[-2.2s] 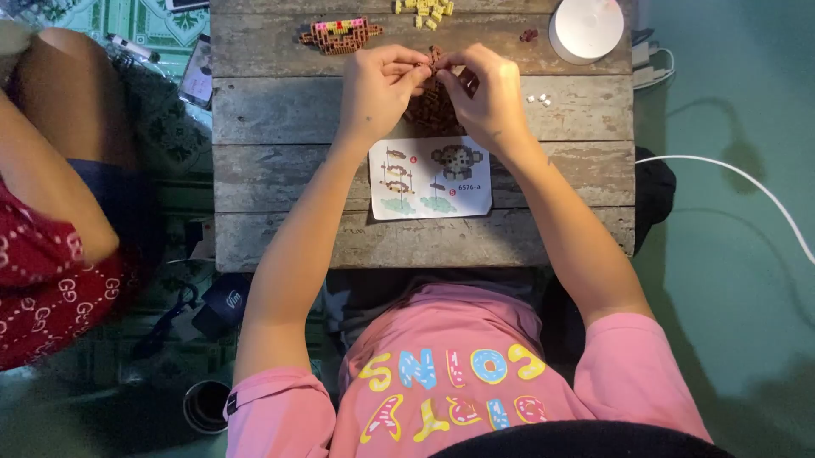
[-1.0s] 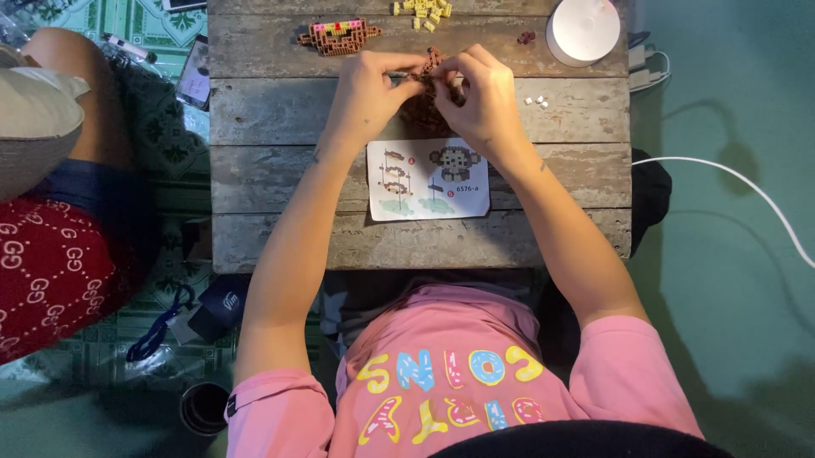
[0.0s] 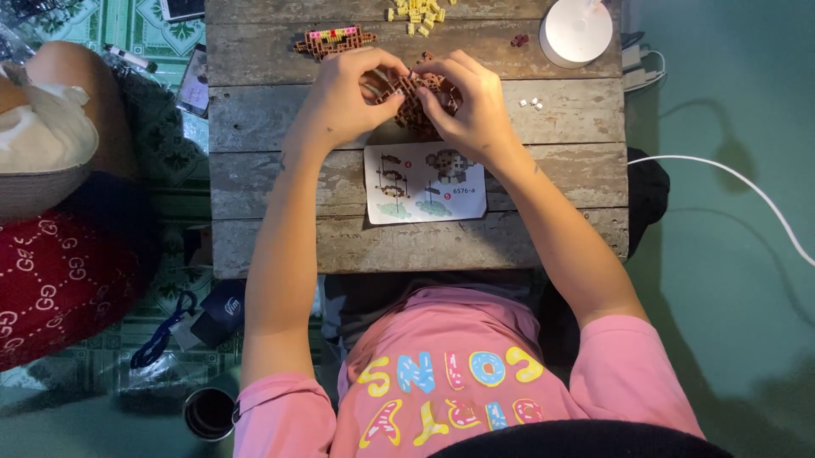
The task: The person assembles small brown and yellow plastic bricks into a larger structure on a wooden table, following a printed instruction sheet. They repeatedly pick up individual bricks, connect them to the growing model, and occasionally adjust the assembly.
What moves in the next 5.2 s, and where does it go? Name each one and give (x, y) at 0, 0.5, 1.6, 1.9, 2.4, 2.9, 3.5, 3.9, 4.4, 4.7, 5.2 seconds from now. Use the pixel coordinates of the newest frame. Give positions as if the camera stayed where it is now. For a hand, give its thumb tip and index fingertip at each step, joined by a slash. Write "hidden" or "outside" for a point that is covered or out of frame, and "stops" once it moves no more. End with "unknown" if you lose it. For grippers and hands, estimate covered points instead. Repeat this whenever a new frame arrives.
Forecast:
brown brick section with white center: (386, 85) (410, 82) (424, 85) (421, 87) (427, 91) (424, 87) hidden hidden hidden (349, 108) (349, 108)
thin brown and white brick layer: hidden hidden hidden hidden hidden hidden (408, 91) (408, 79) (407, 69) (408, 75) (392, 62)
left hand: (400, 96)/(404, 73) (409, 80)/(410, 59) (416, 82)/(430, 65) (424, 83)/(434, 71) (422, 84)/(427, 83) (419, 78)/(422, 78) (383, 53)/(376, 54) (373, 56)/(383, 70) (418, 70)/(424, 58) (424, 78)/(430, 65) (403, 59)/(411, 46)
right hand: (422, 90)/(420, 73) (420, 96)/(422, 68) (412, 109)/(445, 41) (417, 110)/(431, 45) (431, 91)/(437, 29) (434, 89)/(413, 40) (423, 103)/(416, 83) (426, 93)/(433, 82) (440, 73)/(448, 62) (441, 80)/(448, 73) (438, 88)/(446, 78)

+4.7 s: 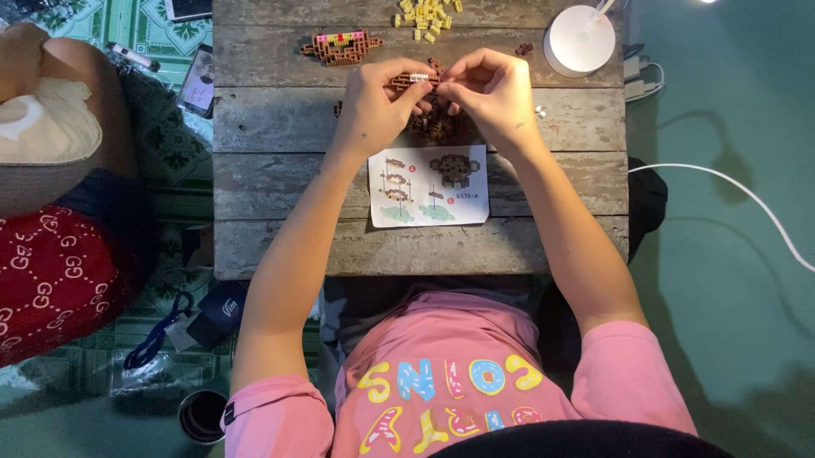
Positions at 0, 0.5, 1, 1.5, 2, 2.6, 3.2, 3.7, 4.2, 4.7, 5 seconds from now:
thin brown and white brick layer: (413, 80) (397, 67) (414, 80) (403, 69) (407, 72) (411, 71) (418, 79) (414, 82) hidden hidden hidden
tiny white brick: hidden hidden hidden hidden hidden (430, 78) (437, 78) (437, 83) (485, 73) (514, 86) (529, 95)
left hand: (429, 84)/(434, 71) (408, 64)/(416, 52) (425, 82)/(428, 72) (409, 67)/(417, 56) (417, 71)/(418, 61) (420, 72)/(422, 55) (423, 80)/(432, 67) (424, 78)/(430, 67) (424, 76)/(434, 64) (420, 74)/(431, 74) (302, 40)/(318, 56)
right hand: (445, 86)/(452, 79) (442, 94)/(450, 84) (437, 87)/(443, 86) (439, 105)/(434, 82) (424, 103)/(435, 97) (435, 85)/(449, 84) (438, 83)/(453, 79) (436, 87)/(449, 83) (487, 78)/(496, 66) (516, 96)/(517, 78) (538, 105)/(535, 92)

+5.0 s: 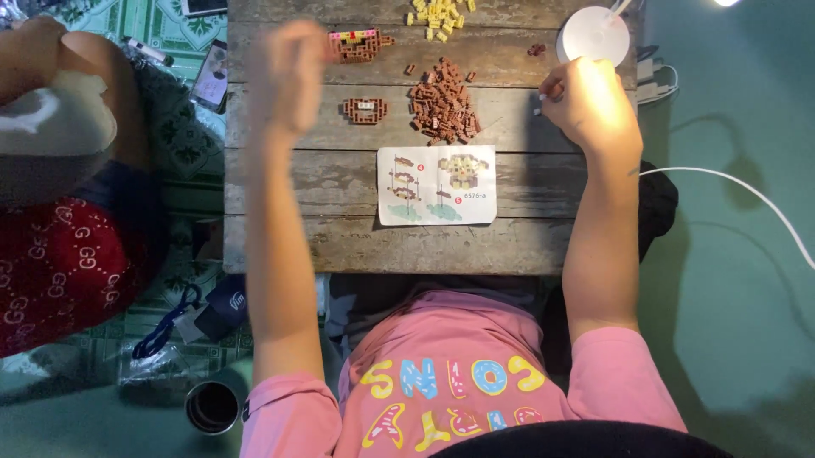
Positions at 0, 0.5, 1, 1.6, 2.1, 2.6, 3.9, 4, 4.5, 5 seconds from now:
tiny white brick: (253, 128) (254, 128) (377, 121) (524, 112) hidden hidden (526, 112) stops
left hand: (316, 36)/(331, 52) (257, 133)/(245, 129) (486, 134)/(485, 129) (473, 72)/(483, 67) (426, 83)/(434, 40) (432, 74)/(437, 59) (426, 67)/(426, 54) (422, 65)/(427, 44) (430, 76)/(433, 62) (414, 58)/(416, 46)
right hand: (550, 106)/(547, 93) (553, 113)/(547, 96) (529, 126)/(531, 100) (527, 125)/(531, 106) (498, 97)/(502, 80) (448, 79)/(452, 75) (433, 99)/(435, 93) (444, 91)/(442, 80) (444, 84)/(444, 74) (437, 94)/(431, 77)

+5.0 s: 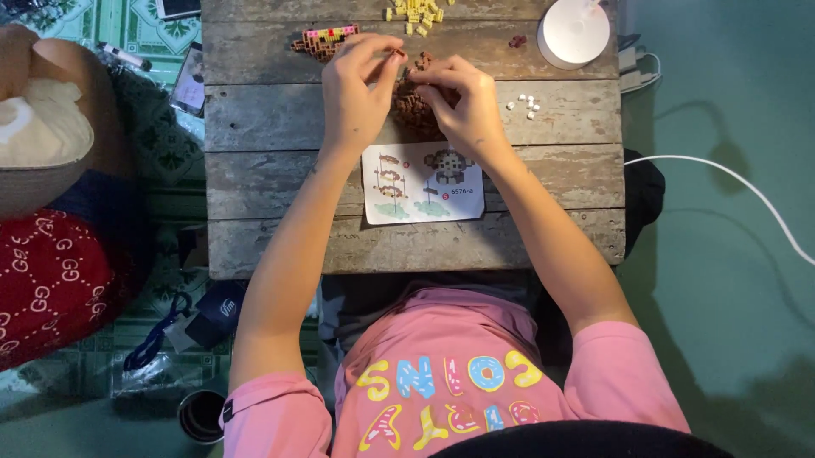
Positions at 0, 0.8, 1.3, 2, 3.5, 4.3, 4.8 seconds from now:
left hand: (396, 55)/(396, 43) (411, 78)/(411, 46) (396, 63)/(399, 39) (416, 79)/(425, 64) (421, 75)/(426, 62) (378, 56)/(388, 57) (362, 109)/(349, 97)
right hand: (420, 90)/(414, 74) (430, 78)/(433, 76) (418, 88)/(418, 77) (427, 84)/(435, 78) (434, 77)/(436, 72) (432, 79)/(431, 65) (425, 85)/(424, 78)

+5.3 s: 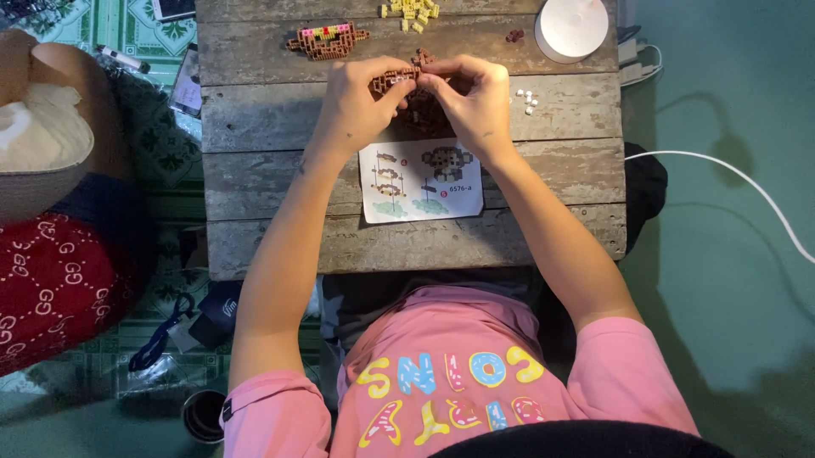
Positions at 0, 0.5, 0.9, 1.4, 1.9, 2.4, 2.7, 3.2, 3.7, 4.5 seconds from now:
brown brick section with white center: (393, 81) (381, 60) (395, 70) (393, 75) (393, 69) (398, 77) (398, 79) (388, 66) (402, 69) (401, 71)
small white brick piece: hidden hidden hidden hidden hidden hidden hidden (402, 55) (427, 70) (430, 72)
left hand: (414, 84)/(414, 71) (388, 60)/(394, 41) (408, 73)/(400, 65) (410, 69)/(405, 61) (408, 70)/(400, 51) (411, 75)/(408, 64) (413, 82)/(408, 72) (396, 58)/(402, 43) (411, 68)/(420, 55) (413, 72)/(420, 58)
right hand: (425, 77)/(425, 70) (417, 86)/(416, 76) (421, 76)/(426, 53) (419, 85)/(430, 80) (417, 89)/(423, 88) (425, 80)/(425, 60) (422, 82)/(423, 72) (416, 93)/(429, 74) (420, 78)/(424, 67) (424, 75)/(430, 68)

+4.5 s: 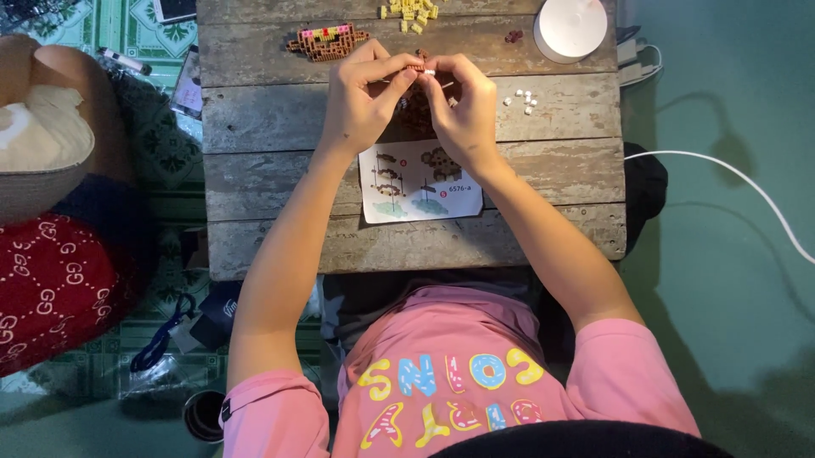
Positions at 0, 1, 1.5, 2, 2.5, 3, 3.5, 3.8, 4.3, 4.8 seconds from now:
brown brick section with white center: (400, 71) (391, 73) (393, 77) (392, 88) (433, 102) (454, 95) (473, 88) (439, 81) (423, 77) (402, 81)
small white brick piece: (429, 73) (429, 60) (426, 67) (430, 84) (467, 98) (527, 95) hidden hidden hidden hidden
left hand: (411, 72)/(419, 59) (408, 66)/(414, 50) (410, 69)/(408, 66) (419, 87)/(416, 79) (457, 107)/(455, 98) (510, 112)/(500, 101) (475, 103)/(504, 70) (447, 103)/(450, 66) (429, 77)/(428, 70) (416, 71)/(417, 55)
right hand: (423, 75)/(428, 68) (434, 65)/(433, 51) (427, 73)/(429, 62) (431, 88)/(439, 80) (469, 105)/(474, 96) (532, 102)/(533, 92) (511, 85)/(518, 65) (464, 88)/(458, 73) (449, 74)/(447, 62) (431, 87)/(435, 83)

